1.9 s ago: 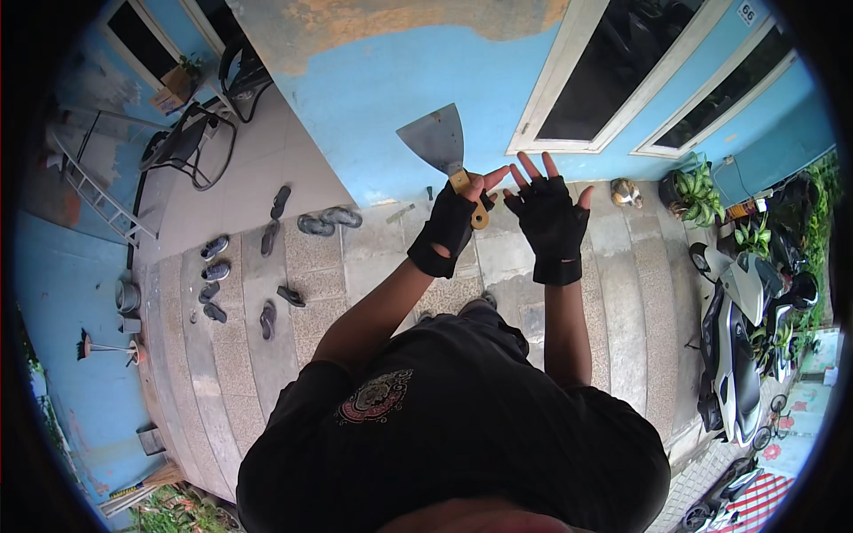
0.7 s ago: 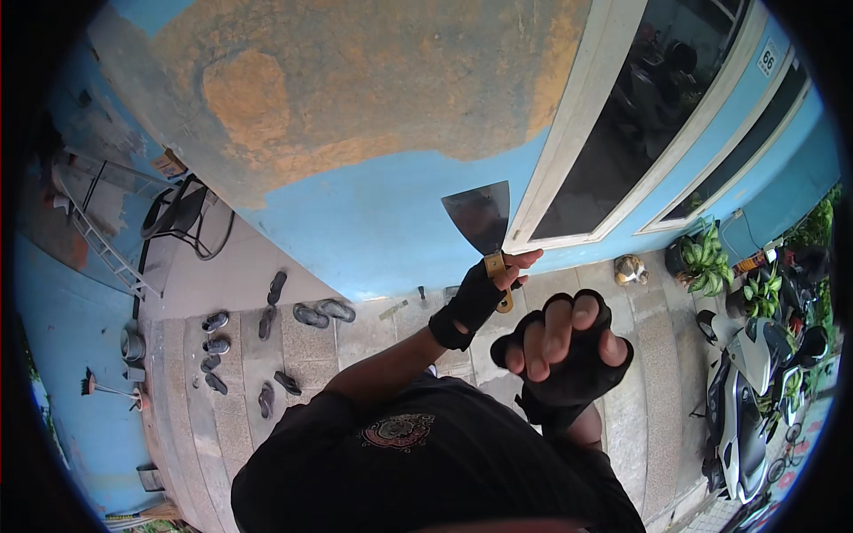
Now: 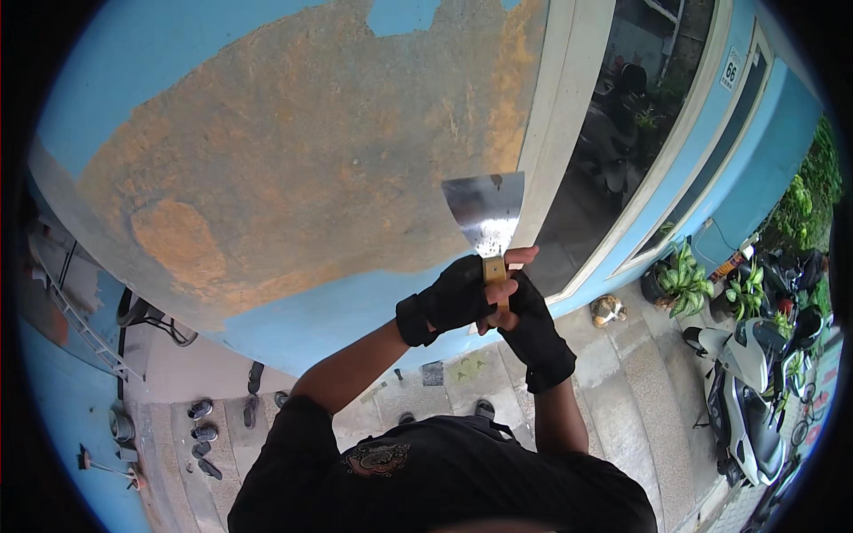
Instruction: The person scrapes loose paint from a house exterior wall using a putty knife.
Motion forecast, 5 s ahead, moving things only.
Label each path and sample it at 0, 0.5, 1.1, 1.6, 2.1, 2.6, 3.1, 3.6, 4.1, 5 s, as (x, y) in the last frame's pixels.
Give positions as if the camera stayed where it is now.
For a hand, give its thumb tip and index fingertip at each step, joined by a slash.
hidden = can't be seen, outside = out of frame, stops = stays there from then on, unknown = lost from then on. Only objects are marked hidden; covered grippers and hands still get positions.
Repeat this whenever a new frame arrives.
putty knife with wooden handle: (490, 247) (544, 134) (545, 88) (557, 81) (559, 84) (545, 85) (550, 80) (558, 73) (545, 88) (546, 84)
left hand: (512, 286)/(531, 262) (553, 123)/(567, 136) (537, 45)/(560, 68) (527, 63)/(532, 70) (525, 57)/(526, 71) (529, 48)/(558, 79) (541, 36)/(560, 66) (550, 32)/(571, 64) (536, 45)/(555, 72) (538, 35)/(556, 50)
right hand: (499, 313)/(487, 285) (546, 183)/(531, 171) (560, 107)/(560, 109) (561, 94)/(571, 115) (562, 98)/(570, 117) (557, 100)/(566, 111) (557, 96)/(564, 100) (563, 91)/(571, 97) (597, 116)/(535, 109) (561, 127)/(522, 127)

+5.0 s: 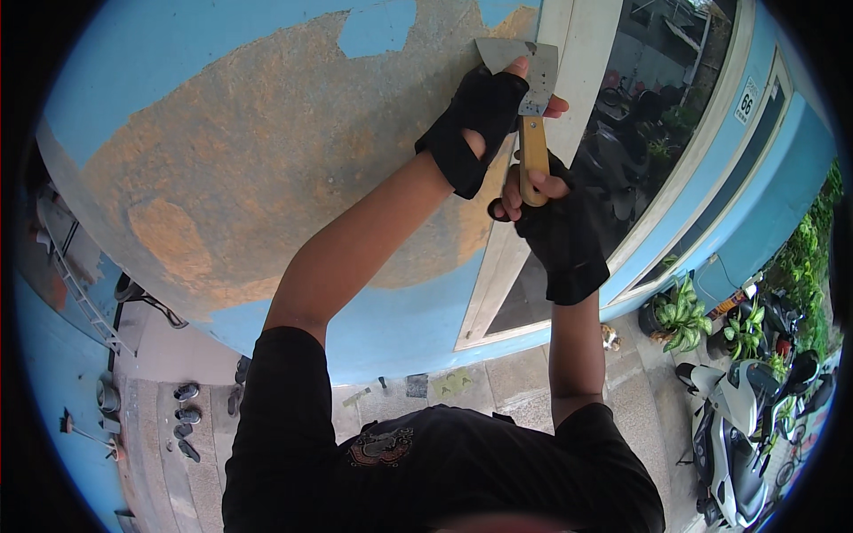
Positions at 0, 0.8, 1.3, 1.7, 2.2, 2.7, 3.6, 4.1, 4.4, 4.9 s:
putty knife with wooden handle: (530, 111) (538, 106) (537, 86) (532, 106) (518, 109) (491, 100) (504, 111) (498, 117) (527, 122) (537, 98)
left hand: (523, 56)/(548, 73) (532, 52)/(550, 77) (531, 38)/(550, 65) (523, 55)/(543, 75) (502, 54)/(523, 73) (461, 47)/(496, 66) (479, 60)/(508, 78) (475, 62)/(507, 85) (514, 67)/(540, 92) (516, 51)/(535, 62)
right hand: (540, 158)/(501, 155) (525, 141)/(511, 161) (527, 128)/(519, 155) (578, 134)/(515, 154) (651, 174)/(533, 133) (455, 213)/(479, 140) unknown

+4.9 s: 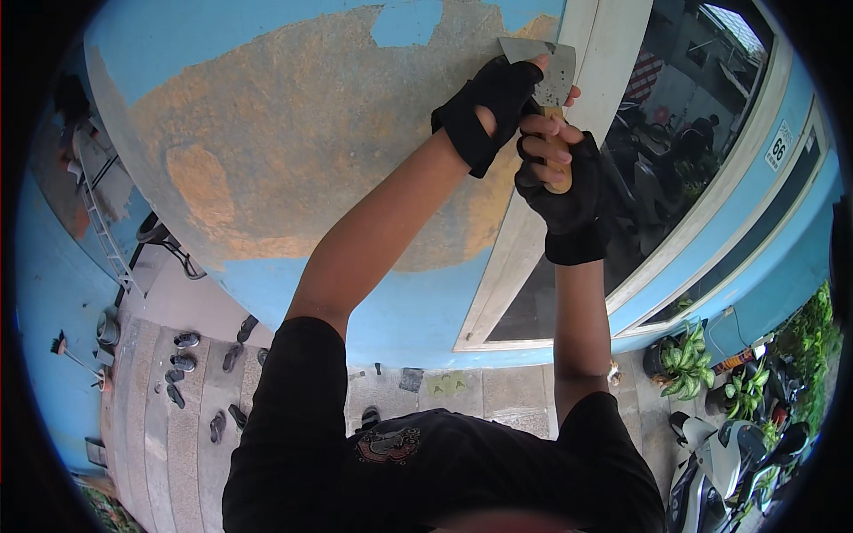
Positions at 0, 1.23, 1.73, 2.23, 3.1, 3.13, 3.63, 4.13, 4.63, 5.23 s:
putty knife with wooden handle: (550, 103) (550, 104) (555, 103) (551, 79) (552, 85) (554, 83) (552, 87) (553, 87) (559, 96) (563, 108)
left hand: (536, 57)/(557, 71) (538, 46)/(562, 71) (542, 46)/(568, 74) (543, 34)/(568, 64) (544, 31)/(569, 56) (542, 33)/(567, 58) (540, 34)/(565, 59) (541, 33)/(568, 60) (545, 44)/(571, 72) (540, 50)/(577, 93)
right hand: (559, 114)/(558, 122) (549, 109)/(557, 121) (556, 110)/(565, 122) (551, 97)/(562, 94) (553, 90)/(563, 101) (554, 92)/(565, 102) (544, 93)/(570, 85) (550, 91)/(561, 96) (557, 106)/(576, 98) (561, 113)/(573, 116)

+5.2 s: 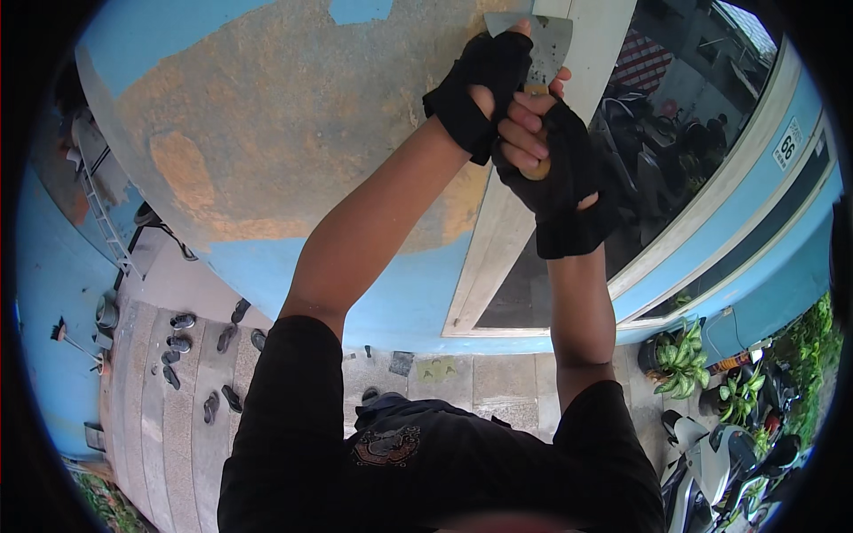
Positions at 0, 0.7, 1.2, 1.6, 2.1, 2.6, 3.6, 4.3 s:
putty knife with wooden handle: (537, 80) (534, 50) (533, 52) (530, 42) (531, 42) (529, 51) (516, 31) (460, 71)
left hand: (513, 19)/(557, 64) (511, 10)/(551, 53) (507, 2)/(551, 38) (515, 3)/(557, 45) outside/(552, 28) outside/(540, 28) outside/(545, 34) (418, 185)/(437, 204)
right hand: (532, 83)/(547, 88) (530, 77)/(549, 78) (526, 63)/(545, 49) (527, 66)/(547, 65) (529, 56)/(541, 67) (517, 53)/(544, 54) (515, 57)/(541, 54) (467, 92)/(441, 75)

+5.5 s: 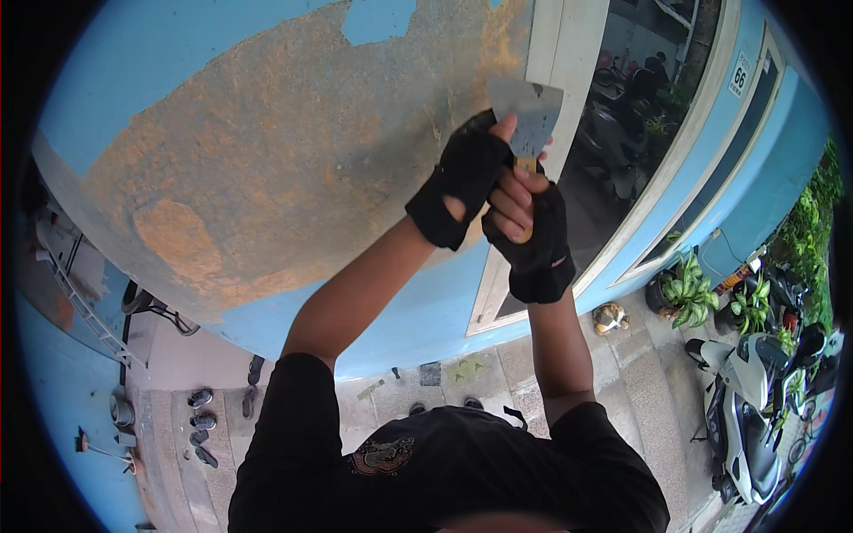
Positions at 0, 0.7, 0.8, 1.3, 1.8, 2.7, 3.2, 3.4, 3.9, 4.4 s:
putty knife with wooden handle: (528, 152) (522, 80) (510, 88) (521, 82) (525, 74) (534, 57) (530, 66) (525, 72) (537, 67) (547, 60)
left hand: (511, 120)/(534, 135) (522, 42)/(527, 70) (521, 45)/(523, 74) (524, 45)/(527, 69) (526, 43)/(531, 62) (529, 30)/(536, 47) (534, 36)/(535, 48) (534, 32)/(537, 48) (531, 25)/(537, 47) (544, 28)/(542, 33)
right hand: (524, 170)/(526, 182) (521, 89)/(540, 97) (523, 85)/(531, 99) (527, 83)/(529, 105) (527, 81)/(533, 102) (546, 70)/(550, 87) (539, 75)/(543, 97) (540, 71)/(547, 96) (545, 72)/(551, 96) (554, 69)/(559, 90)

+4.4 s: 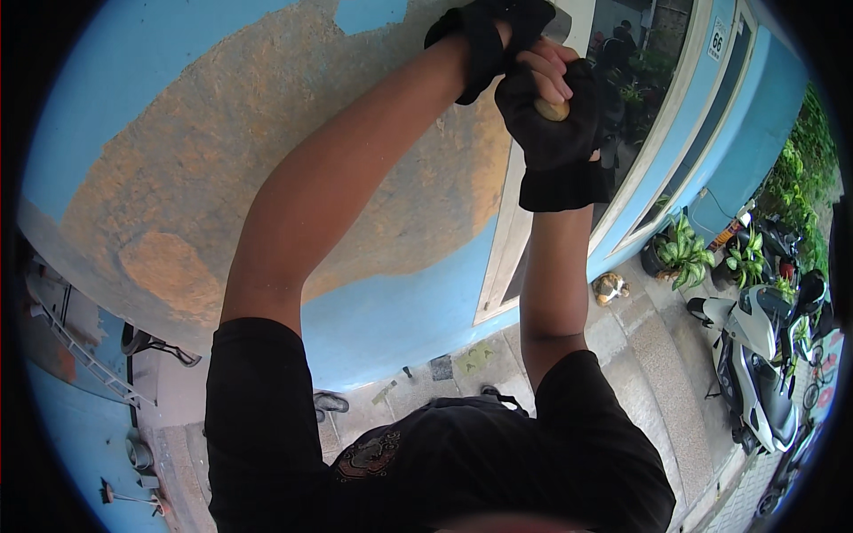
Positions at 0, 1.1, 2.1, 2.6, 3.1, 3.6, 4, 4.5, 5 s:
left hand: (540, 8)/(535, 13) (543, 16)/(539, 22) (543, 5)/(548, 11) (542, 8)/(541, 17) (543, 0)/(550, 12) (545, 9)/(549, 23) (548, 8)/(552, 21) (550, 7)/(558, 25) (553, 2)/(565, 21)

